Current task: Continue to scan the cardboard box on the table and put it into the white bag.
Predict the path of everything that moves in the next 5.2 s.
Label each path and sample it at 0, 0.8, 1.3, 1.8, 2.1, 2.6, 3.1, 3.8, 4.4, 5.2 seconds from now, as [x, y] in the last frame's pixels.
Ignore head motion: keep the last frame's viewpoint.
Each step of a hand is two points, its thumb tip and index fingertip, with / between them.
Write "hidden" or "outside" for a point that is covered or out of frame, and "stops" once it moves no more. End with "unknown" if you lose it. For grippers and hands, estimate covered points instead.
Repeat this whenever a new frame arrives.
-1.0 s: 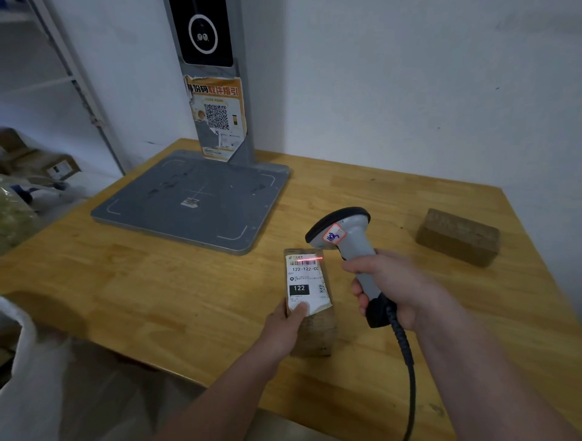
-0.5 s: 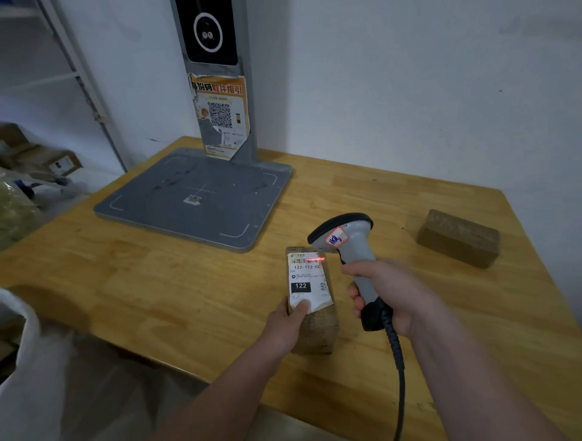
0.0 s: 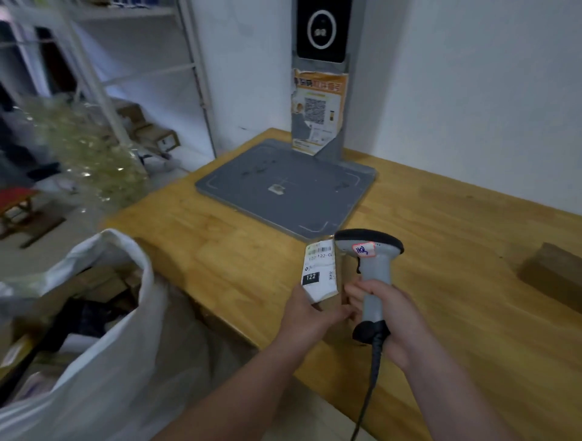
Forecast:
grey handheld barcode scanner: [375, 266] [53, 287] [86, 293] [101, 292] [126, 277] [366, 253] outside outside outside [516, 300]
cardboard box with white '122' label: [325, 277] [64, 309] [132, 322] [133, 315] [127, 314] [116, 316] stops
taped cardboard box marked '2-1-3': [557, 275] [557, 275] [557, 275] [557, 275] [557, 275] [557, 275] [557, 275] outside [527, 298] [385, 290]
left hand: [352, 308]/[329, 284] [35, 312]/[16, 315] [103, 332]/[100, 309] [101, 328]/[92, 310] [104, 298]/[103, 297] [302, 240]/[307, 240] [505, 270]/[498, 262] [559, 290]/[579, 249] [535, 307]/[491, 273] [374, 303]/[372, 288]
right hand: [348, 283]/[345, 281] [84, 316]/[109, 311] [114, 320]/[126, 319] [129, 318]/[138, 313] [151, 300]/[165, 297] [354, 279]/[365, 277] outside outside outside [474, 304]/[469, 310]

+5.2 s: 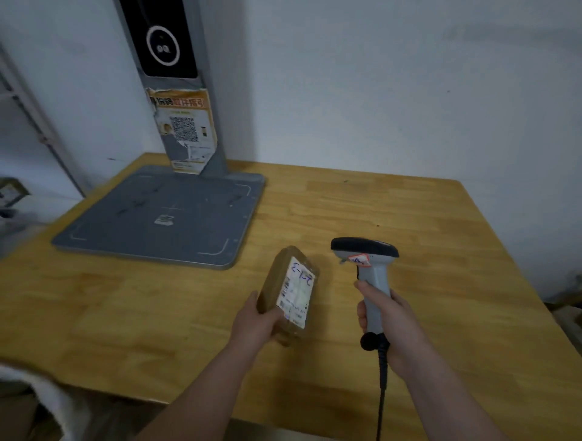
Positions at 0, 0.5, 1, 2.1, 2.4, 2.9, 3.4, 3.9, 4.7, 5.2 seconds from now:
grey handheld barcode scanner: [372, 273] [53, 357] outside [234, 285] [250, 288] [216, 306] [176, 347] hidden hidden hidden
taped cardboard box marked '2-1-3': [289, 293] [105, 319] outside [121, 318] [141, 313] outside outside outside outside outside
white woven bag of parcels: [41, 407] [41, 407] [41, 407] [41, 407] [41, 407] [41, 407] outside outside outside outside
left hand: [282, 309]/[277, 295] [91, 349]/[102, 339] outside [95, 323]/[103, 326] [118, 326]/[124, 328] outside outside outside outside outside
right hand: [353, 282]/[353, 287] [133, 344]/[151, 333] outside [242, 301]/[249, 298] [255, 307]/[261, 308] [215, 319]/[243, 304] outside outside outside/[37, 437] outside

